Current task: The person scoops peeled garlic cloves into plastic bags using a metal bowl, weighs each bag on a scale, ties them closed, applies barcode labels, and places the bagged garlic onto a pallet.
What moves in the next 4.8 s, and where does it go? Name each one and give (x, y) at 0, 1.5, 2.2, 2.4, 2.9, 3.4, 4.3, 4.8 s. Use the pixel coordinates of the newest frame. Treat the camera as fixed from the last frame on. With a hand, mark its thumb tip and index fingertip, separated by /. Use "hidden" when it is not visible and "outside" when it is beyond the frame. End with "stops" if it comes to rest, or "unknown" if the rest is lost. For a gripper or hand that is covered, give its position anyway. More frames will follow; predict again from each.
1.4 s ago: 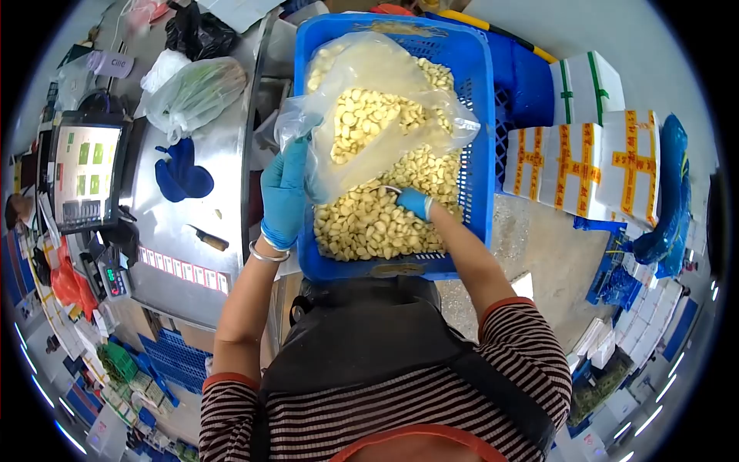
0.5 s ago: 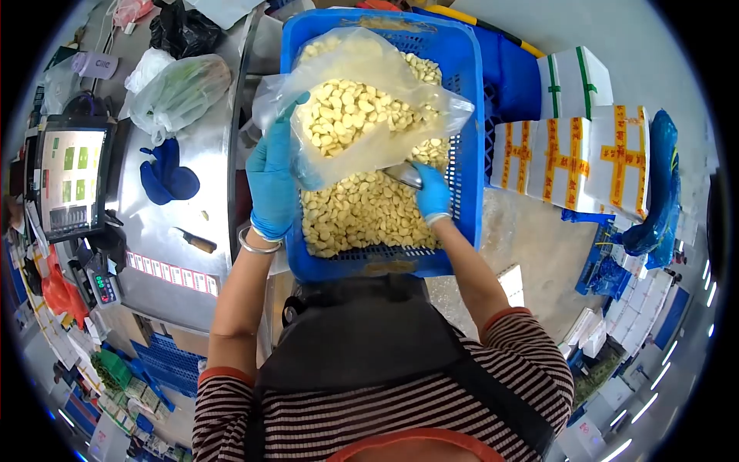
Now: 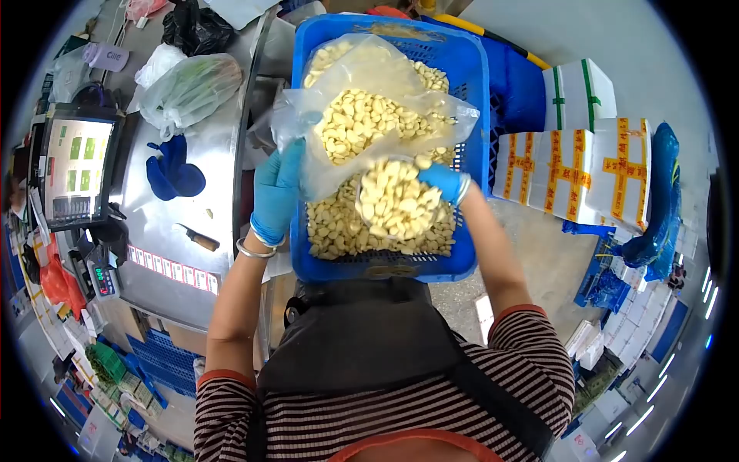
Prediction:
metal bowl: (397, 199) (405, 122) (383, 188) (375, 201) (392, 83) (402, 180) (389, 111) (387, 198)
clear plastic bag of garlic cloves: (369, 111) (349, 101) (373, 109) (369, 106) (354, 96) (365, 105) (332, 102) (375, 111)
left hand: (298, 148)/(310, 140) (315, 126)/(327, 117) (313, 130)/(325, 124) (307, 133)/(315, 128) (345, 120)/(355, 120) (317, 125)/(327, 114) (322, 137)/(337, 148) (319, 148)/(333, 142)
right hand: (406, 163)/(391, 164) (425, 116)/(419, 97) (384, 190)/(383, 184) (380, 196)/(373, 195) (408, 95)/(404, 70) (413, 191)/(412, 175) (425, 118)/(416, 86) (436, 161)/(452, 152)

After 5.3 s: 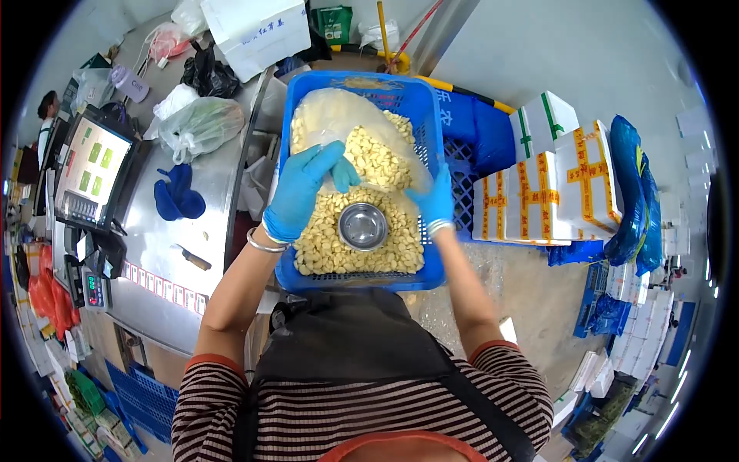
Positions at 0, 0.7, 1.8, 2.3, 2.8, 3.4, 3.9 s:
clear plastic bag of garlic cloves: (356, 141) (340, 139) (351, 132) (179, 274) hidden (154, 441) (155, 421)
left hand: (337, 145)/(345, 176) (247, 113)/(268, 110) (271, 35)/(285, 39) unknown
right hand: (410, 186)/(441, 160) (447, 169)/(439, 165) (502, 77)/(489, 69) outside unknown

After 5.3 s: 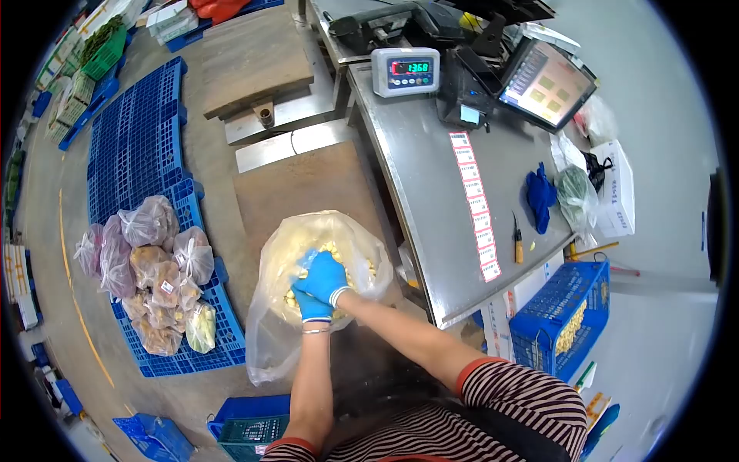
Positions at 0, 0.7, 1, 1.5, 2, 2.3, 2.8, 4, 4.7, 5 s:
large handful of garlic cloves: (306, 271) (330, 305) (513, 317) hidden hidden hidden hidden hidden hidden hidden
small handful of garlic cloves: hidden hidden hidden hidden hidden (583, 336) (395, 342) (415, 317) hidden hidden
left hand: (295, 276)/(315, 263) (305, 307)/(325, 287) (498, 311)/(504, 300) (608, 339)/(594, 334) (546, 352)/(546, 353) (477, 352)/(480, 347) (344, 421)/(337, 406) (415, 364)/(418, 347) (329, 393)/(293, 396) (272, 371)/(252, 367)
right hand: (296, 282)/(303, 264) (330, 320)/(332, 294) (518, 328)/(528, 305) (597, 342)/(598, 340) (576, 341)/(574, 333) (594, 332)/(591, 321) (395, 339)/(372, 325) (414, 323)/(400, 305) (590, 293)/(598, 291) (505, 281)/(516, 241)

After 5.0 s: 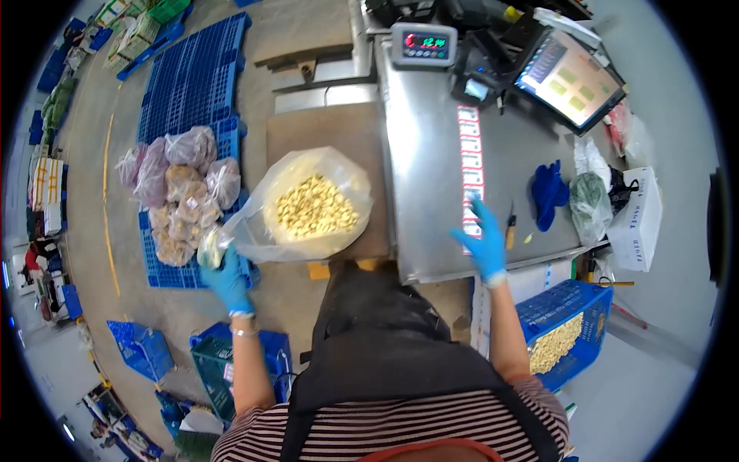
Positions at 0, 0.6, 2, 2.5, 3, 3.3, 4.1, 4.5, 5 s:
clear plastic bag of garlic cloves: (312, 204) (302, 201) (328, 192) (327, 206) (315, 211) stops
clear plastic bag: hidden hidden hidden hidden (450, 271) (450, 271) (460, 289) (453, 321) (407, 320)
left hand: (230, 246)/(218, 241) (218, 222)/(226, 193) (278, 208)/(283, 190) (301, 264)/(293, 256) (426, 309)/(434, 303) (472, 317)/(477, 314) (467, 309)/(482, 299) (452, 338)/(451, 332) (345, 307)/(344, 307)
right hand: (457, 234)/(479, 199) (332, 180)/(311, 179) (326, 183)/(314, 182) (349, 184)/(346, 185) (446, 305)/(437, 299) (484, 279)/(490, 268) (457, 313)/(455, 310) (496, 340)/(499, 340) (476, 331)/(467, 331)

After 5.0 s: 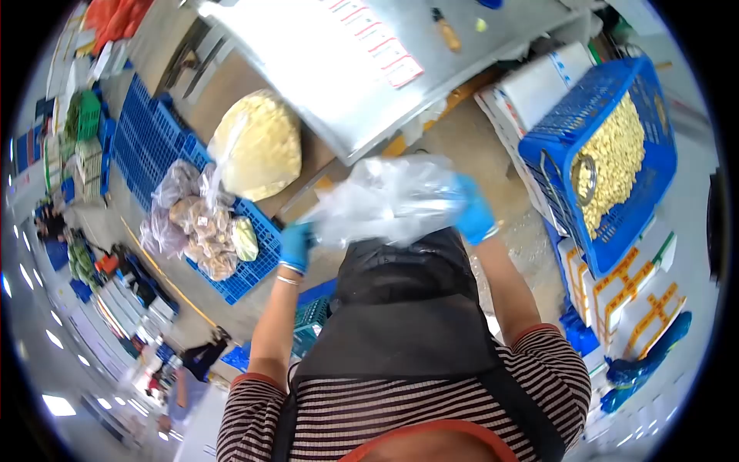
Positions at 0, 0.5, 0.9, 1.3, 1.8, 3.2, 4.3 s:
clear plastic bag of garlic cloves: (256, 147) (256, 147) (256, 147) (250, 152) (248, 200) (216, 167) (197, 181)
clear plastic bag: (387, 202) (253, 280) (220, 281) (200, 262) (165, 194) (174, 201) (185, 185)
left hand: (312, 225)/(314, 226) (242, 293)/(214, 284) (205, 314)/(208, 304) (193, 280)/(195, 276) (158, 221)/(163, 209) (159, 248)/(164, 239) (180, 205)/(168, 184)
right hand: (455, 177)/(442, 182) (227, 300)/(233, 304) (202, 211)/(155, 187) (233, 155)/(236, 155) (222, 203)/(232, 203) (195, 172)/(206, 159) (186, 201)/(178, 188)

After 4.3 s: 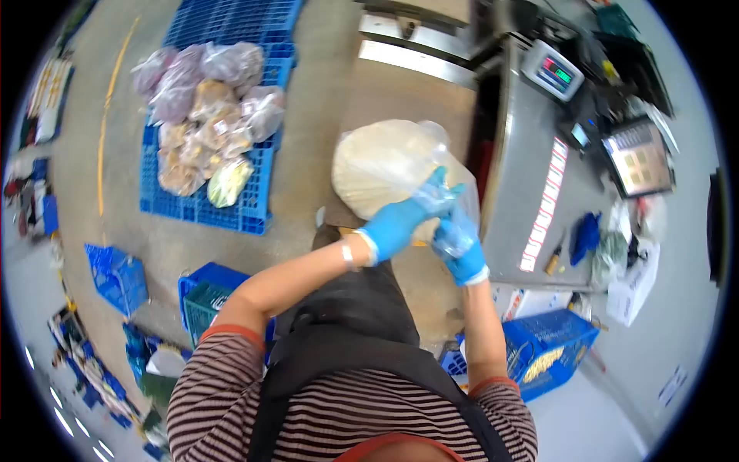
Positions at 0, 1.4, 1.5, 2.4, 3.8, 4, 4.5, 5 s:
clear plastic bag: (402, 176) (402, 179) (399, 177) (405, 184) (414, 188) (414, 188) (414, 188) (406, 185)
strip of barcode labels: (547, 203) (547, 203) (547, 203) (547, 203) (551, 225) (556, 230) (546, 212) (544, 206)
single red-bordered barcode label: hidden hidden hidden (539, 273) (541, 277) (547, 276) (520, 237) (479, 187)
left hand: (430, 220)/(453, 196) (431, 218)/(450, 188) (415, 223)/(427, 201) (411, 255)/(419, 238) (539, 259)/(533, 262) (541, 261)/(536, 265) (533, 256)/(525, 262) (412, 228)/(413, 223)
right hand: (435, 224)/(439, 202) (432, 225)/(426, 208) (432, 214)/(428, 203) (509, 262)/(516, 253) (539, 278)/(544, 268) (544, 277)/(547, 272) (569, 280)/(570, 277) (481, 181)/(480, 174)

